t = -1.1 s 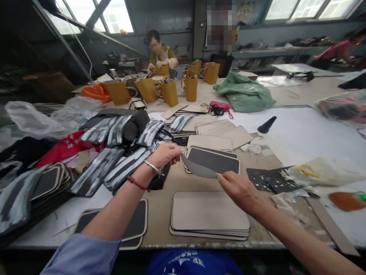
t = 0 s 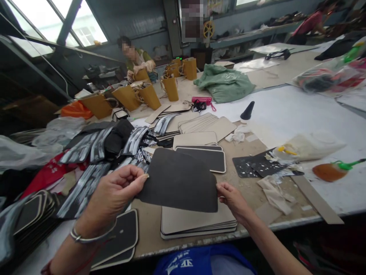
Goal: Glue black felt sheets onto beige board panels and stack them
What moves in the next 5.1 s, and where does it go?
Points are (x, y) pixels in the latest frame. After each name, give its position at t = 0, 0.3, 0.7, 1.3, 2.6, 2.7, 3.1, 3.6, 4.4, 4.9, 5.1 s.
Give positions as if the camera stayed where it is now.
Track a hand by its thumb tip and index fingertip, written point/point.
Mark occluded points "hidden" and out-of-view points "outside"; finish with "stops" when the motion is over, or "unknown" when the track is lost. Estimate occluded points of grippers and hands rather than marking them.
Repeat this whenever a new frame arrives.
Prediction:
black felt sheet with glue streaks: (180, 180) (198, 209) (196, 208) (195, 207) (197, 208) (195, 208) (195, 208) (196, 209) (200, 209) (199, 207) (198, 207)
left hand: (152, 179)/(145, 182) (162, 212)/(159, 221) (163, 217)/(162, 224) (164, 216)/(164, 224) (162, 217)/(162, 224) (162, 217)/(162, 224) (163, 217)/(162, 224) (164, 217)/(163, 223) (183, 217)/(177, 202) (192, 214)/(184, 195) (192, 214)/(185, 195)
right hand: (218, 185)/(219, 192) (233, 196)/(237, 202) (227, 194)/(232, 199) (226, 193)/(229, 197) (225, 194)/(229, 198) (225, 194)/(228, 198) (226, 194)/(229, 198) (227, 195)/(229, 198) (225, 196)/(230, 199) (226, 195)/(229, 197) (217, 193)/(216, 185)

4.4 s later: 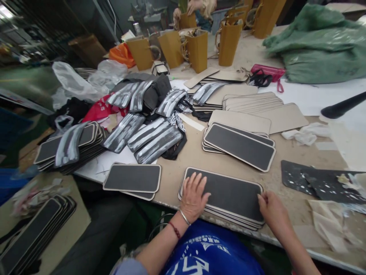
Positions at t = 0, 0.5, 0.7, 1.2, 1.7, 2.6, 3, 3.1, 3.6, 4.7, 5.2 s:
black felt sheet with glue streaks: (224, 195) (222, 192) (223, 192) (219, 190) (224, 191) (220, 194) (215, 192) (214, 192) (220, 193) (207, 194) (190, 179)
beige board panel: (224, 196) (224, 196) (224, 196) (224, 196) (224, 196) (220, 194) (215, 193) (214, 192) (220, 193) (207, 195) (190, 180)
beige board panel: hidden hidden hidden hidden hidden hidden hidden hidden (214, 208) (221, 175) (234, 194)
left hand: (205, 194)/(204, 179) (213, 194)/(211, 174) (212, 194)/(211, 175) (212, 193)/(211, 175) (212, 192)/(209, 172) (187, 181)/(187, 184) (190, 181)/(189, 182) (190, 182)/(189, 182) (191, 185)/(193, 183) (178, 180)/(177, 177) (162, 168)/(163, 163)
right hand: (258, 195)/(262, 201) (259, 195)/(262, 199) (251, 190)/(253, 181) (227, 190)/(235, 174) (246, 192)/(261, 180) (263, 201)/(264, 202) (254, 198)/(256, 207) (254, 198)/(254, 204) (269, 196)/(267, 189) (253, 182)/(241, 196) (245, 189)/(236, 200)

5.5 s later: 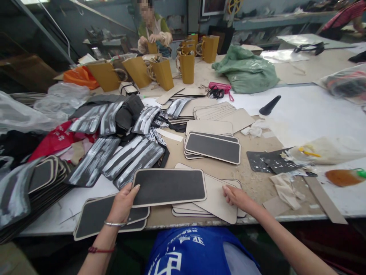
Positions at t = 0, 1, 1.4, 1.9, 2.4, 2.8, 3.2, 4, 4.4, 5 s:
black felt sheet with glue streaks: (169, 186) (187, 193) (186, 193) (189, 193) (188, 194) (203, 163) (213, 150) (212, 147) stops
beige board panel: (169, 187) (186, 194) (186, 193) (189, 193) (188, 195) (203, 163) (213, 150) (212, 147) stops
black felt sheet with glue streaks: (178, 106) (178, 106) (178, 106) (178, 106) (178, 106) (178, 106) (178, 106) (181, 109) (199, 131) (205, 172)
beige board panel: (213, 195) (213, 208) (213, 208) (213, 208) (213, 208) (213, 208) (213, 208) (207, 190) (207, 196) (205, 196)
left hand: (142, 186)/(142, 181) (158, 190)/(158, 192) (158, 191)/(158, 192) (160, 190)/(160, 191) (161, 191)/(160, 192) (178, 151)/(177, 152) (180, 157)/(176, 164) (171, 185)/(166, 178) (171, 196)/(169, 189) (186, 186)/(197, 183)
right hand: (222, 187)/(224, 197) (211, 182)/(215, 188) (214, 182)/(215, 187) (213, 183)/(216, 187) (215, 183)/(214, 185) (233, 157)/(230, 160) (218, 130)/(217, 132) (183, 106)/(186, 108) (205, 122)/(209, 128) (227, 163)/(225, 172)

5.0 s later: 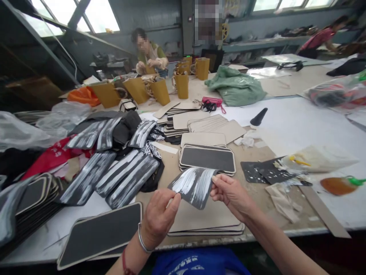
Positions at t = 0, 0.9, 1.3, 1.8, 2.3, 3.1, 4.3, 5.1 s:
black felt sheet with glue streaks: (194, 186) (216, 181) (199, 206) (199, 207) stops
left hand: (174, 200)/(184, 197) (195, 205)/(186, 210) (169, 208)/(162, 217) (170, 207)/(165, 216) (169, 208)/(166, 216) (168, 211)/(166, 218) stops
right hand: (213, 176)/(214, 185) (241, 187)/(237, 190) (238, 208)/(239, 214) (236, 212)/(239, 218) stops

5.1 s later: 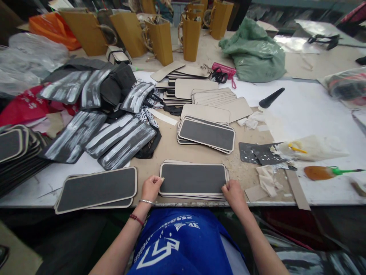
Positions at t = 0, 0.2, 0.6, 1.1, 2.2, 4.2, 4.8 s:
left hand: (164, 178)/(161, 182) (164, 178)/(161, 182) (163, 178)/(161, 182) (162, 178)/(161, 182) (170, 174)/(159, 164) unknown
right hand: (226, 185)/(226, 188) (226, 185)/(226, 188) (227, 185)/(230, 191) (198, 178)/(197, 165) (198, 177)/(198, 164) unknown

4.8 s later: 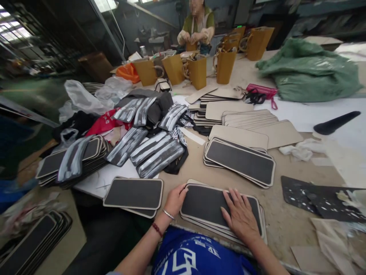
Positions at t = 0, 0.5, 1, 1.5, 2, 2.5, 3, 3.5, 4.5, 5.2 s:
black felt sheet with glue streaks: (217, 208) (218, 206) (218, 206) (218, 206) (221, 207) (219, 208) (220, 207) (217, 206) (214, 206) (210, 203)
beige board panel: (217, 209) (217, 209) (217, 209) (217, 209) (221, 208) (218, 208) (220, 207) (218, 207) (215, 207) (207, 204)
left hand: (186, 188)/(190, 183) (185, 190)/(189, 181) (184, 190)/(188, 181) (180, 193)/(181, 190) (197, 190)/(197, 192) (196, 193)/(195, 185) (194, 196)/(196, 185) (190, 196)/(194, 191) (190, 194)/(192, 191) (184, 195)/(185, 192)

